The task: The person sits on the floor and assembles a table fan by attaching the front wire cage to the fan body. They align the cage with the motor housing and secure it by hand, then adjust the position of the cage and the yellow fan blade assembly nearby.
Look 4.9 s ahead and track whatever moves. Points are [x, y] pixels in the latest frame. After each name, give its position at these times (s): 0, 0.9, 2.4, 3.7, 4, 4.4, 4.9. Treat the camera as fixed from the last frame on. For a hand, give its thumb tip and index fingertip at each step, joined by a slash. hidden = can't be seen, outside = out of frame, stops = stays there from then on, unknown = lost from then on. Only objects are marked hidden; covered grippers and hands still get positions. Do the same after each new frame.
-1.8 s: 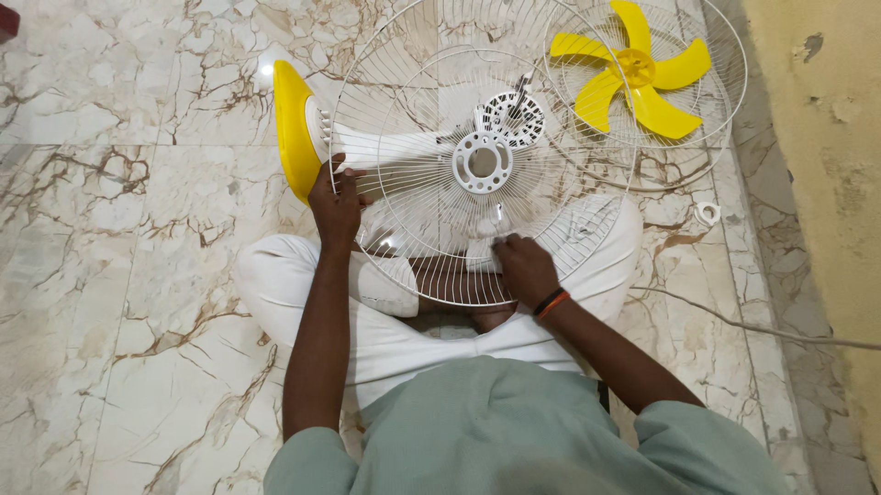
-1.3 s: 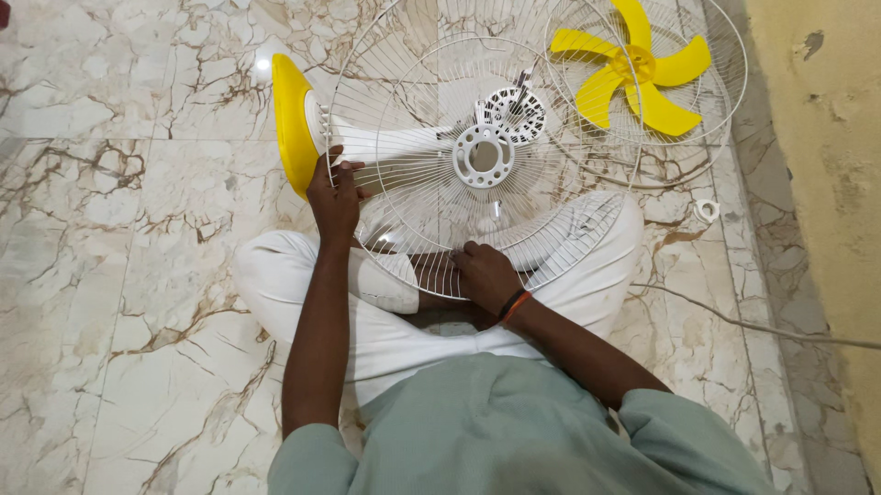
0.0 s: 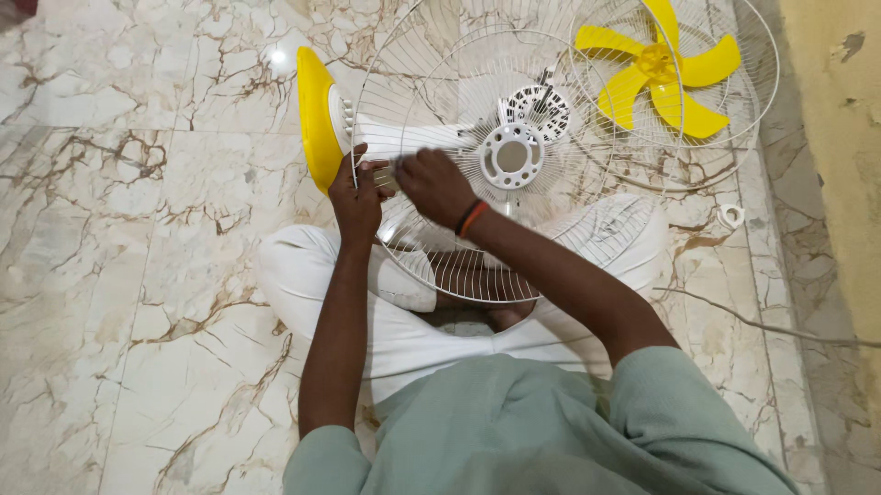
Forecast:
small gray cleaning rag: [396, 168] [579, 75] [591, 146] [573, 204] stops
left hand: [366, 161]/[368, 145] [363, 161]/[365, 146] [369, 162]/[371, 149] [380, 159]/[371, 158] [377, 131]/[368, 147] stops
right hand: [414, 181]/[408, 171] [579, 81]/[580, 80] [595, 161]/[591, 154] [577, 218]/[574, 210] stops

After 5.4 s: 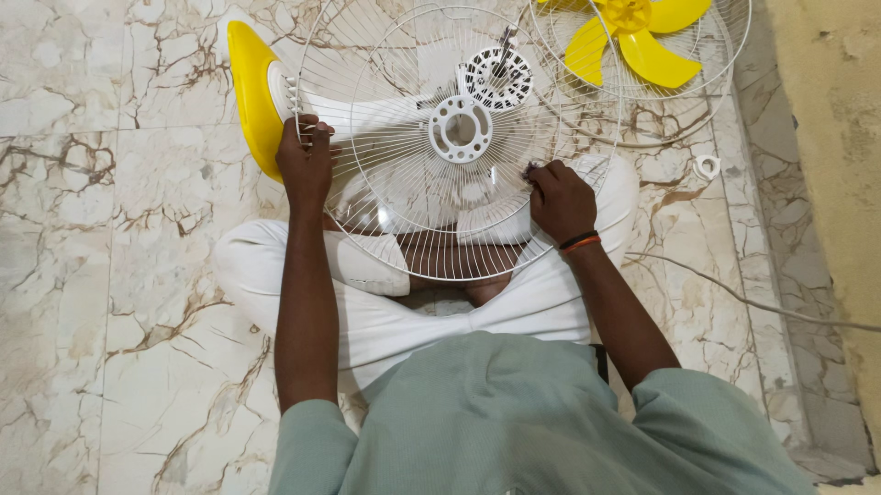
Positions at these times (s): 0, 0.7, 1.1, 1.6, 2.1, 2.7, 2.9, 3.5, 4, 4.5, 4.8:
small gray cleaning rag: [530, 170] [530, 172] [530, 172] [526, 47] [502, 35] [503, 30] [500, 31] [498, 34] [499, 75] [508, 33] [504, 35]
left hand: [322, 126]/[317, 121] [323, 126]/[318, 122] [322, 125]/[319, 124] [322, 126]/[322, 126] [319, 128]/[320, 127] [313, 132]/[313, 124] [315, 135]/[315, 130] [316, 135]/[316, 131] [318, 138]/[321, 136] [311, 137]/[318, 132] [311, 140]/[318, 136]
right hand: [537, 187]/[533, 178] [536, 188]/[533, 179] [538, 184]/[532, 177] [541, 54]/[537, 48] [506, 46]/[511, 39] [510, 37]/[512, 31] [506, 40]/[507, 32] [503, 37]/[506, 32] [504, 81]/[501, 74] [515, 38]/[511, 27] [512, 43]/[508, 32]

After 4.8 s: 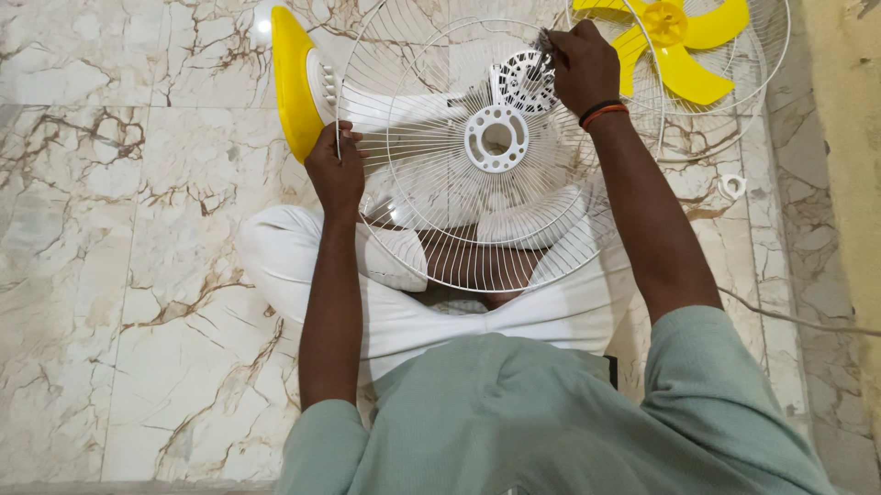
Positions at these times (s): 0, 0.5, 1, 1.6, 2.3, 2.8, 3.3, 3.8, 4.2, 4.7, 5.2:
small gray cleaning rag: [546, 41] [540, 54] [539, 57] [555, 48] [541, 50] [547, 42] [538, 59] [542, 49] [540, 53] [539, 53] [530, 73]
right hand: [554, 50]/[551, 39] [547, 70]/[534, 55] [546, 81]/[536, 60] [563, 56]/[558, 40] [550, 64]/[544, 48] [556, 53]/[548, 39] [546, 75]/[541, 66] [550, 59]/[546, 46] [552, 60]/[547, 49] [549, 61]/[542, 50] [542, 81]/[535, 73]

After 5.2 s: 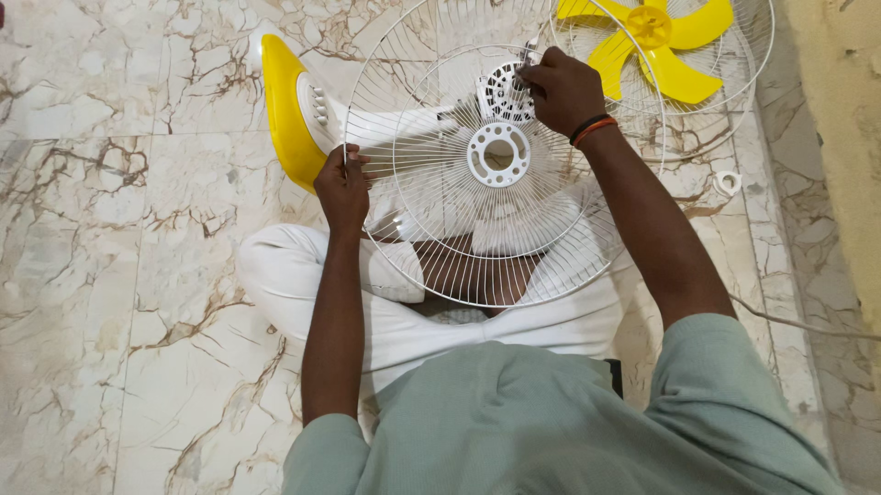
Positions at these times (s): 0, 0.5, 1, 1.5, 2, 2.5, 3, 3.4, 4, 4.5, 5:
small gray cleaning rag: [522, 77] [522, 54] [528, 55] [526, 58] [517, 87] [528, 48] [531, 72] [527, 84] [524, 84] [530, 82] [531, 60]
right hand: [534, 85]/[526, 77] [532, 59]/[523, 51] [537, 65]/[529, 55] [535, 68]/[530, 61] [531, 96]/[520, 90] [540, 61]/[531, 55] [544, 89]/[527, 80] [548, 103]/[530, 91] [546, 102]/[530, 89] [548, 100]/[530, 89] [542, 72]/[534, 63]

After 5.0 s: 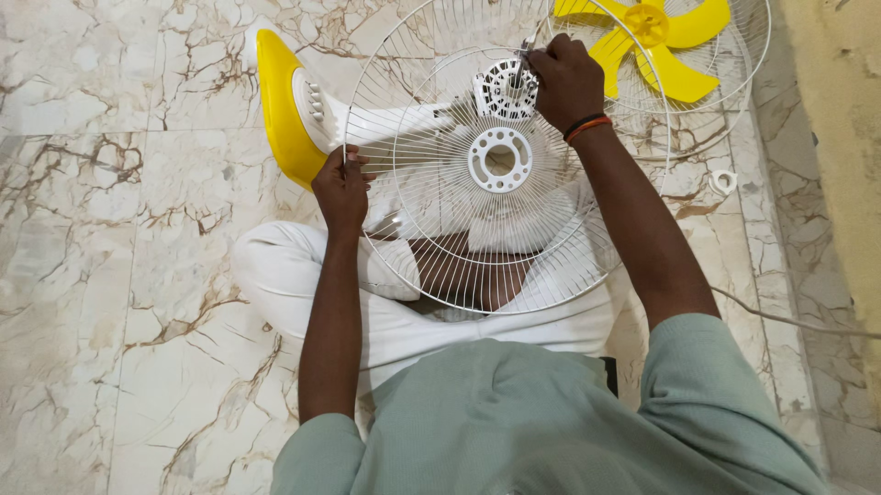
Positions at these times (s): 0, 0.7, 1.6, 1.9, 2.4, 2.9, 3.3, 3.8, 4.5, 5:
small gray cleaning rag: [527, 58] [523, 55] [547, 21] [524, 49] [514, 56] [519, 53] [519, 44] [541, 29] [495, 95] [482, 39]
right hand: [538, 70]/[531, 62] [533, 71]/[522, 53] [561, 40]/[550, 15] [535, 63]/[527, 49] [520, 68]/[513, 62] [534, 67]/[524, 53] [535, 53]/[526, 38] [556, 50]/[545, 38] [508, 106]/[498, 101] [493, 44]/[477, 37]

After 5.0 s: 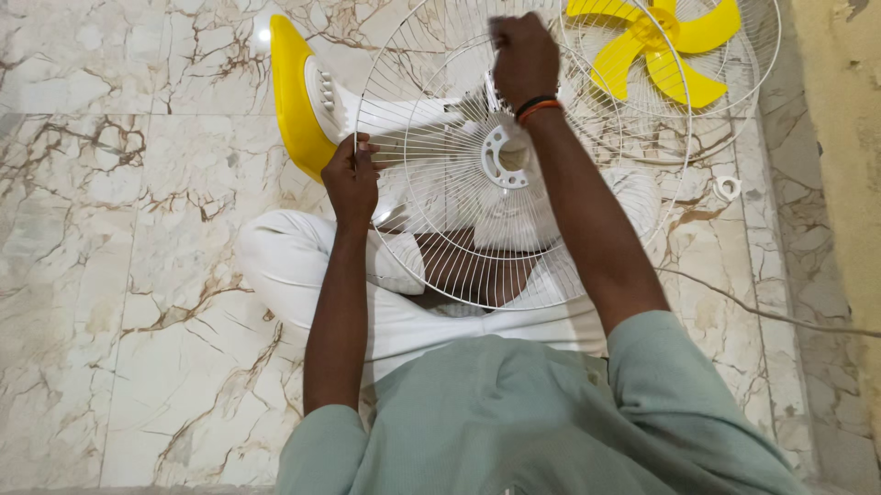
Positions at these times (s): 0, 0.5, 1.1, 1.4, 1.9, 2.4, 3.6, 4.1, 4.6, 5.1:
white wire fan cage with ring hub: [512, 155] [510, 157] [512, 154] [511, 154] [514, 152] [512, 149] [509, 144] [505, 129] stops
small gray cleaning rag: [496, 30] [471, 73] [481, 131] [500, 125] [494, 133] [487, 178] [532, 130] [529, 114] [523, 121] [527, 123]
left hand: [363, 142]/[369, 137] [365, 143]/[371, 137] [363, 139]/[372, 135] [363, 141]/[370, 136] [364, 139]/[372, 135] [363, 138]/[370, 132] [350, 141]/[354, 130] [340, 140]/[344, 126] [341, 148]/[344, 133] [341, 147]/[340, 130]
right hand: [507, 36]/[491, 28] [485, 75]/[469, 79] [488, 141]/[478, 140] [503, 146]/[498, 138] [492, 146]/[493, 143] [502, 188]/[488, 183] [530, 152]/[532, 137] [524, 128]/[530, 108] [524, 143]/[528, 117] [521, 134]/[525, 112]

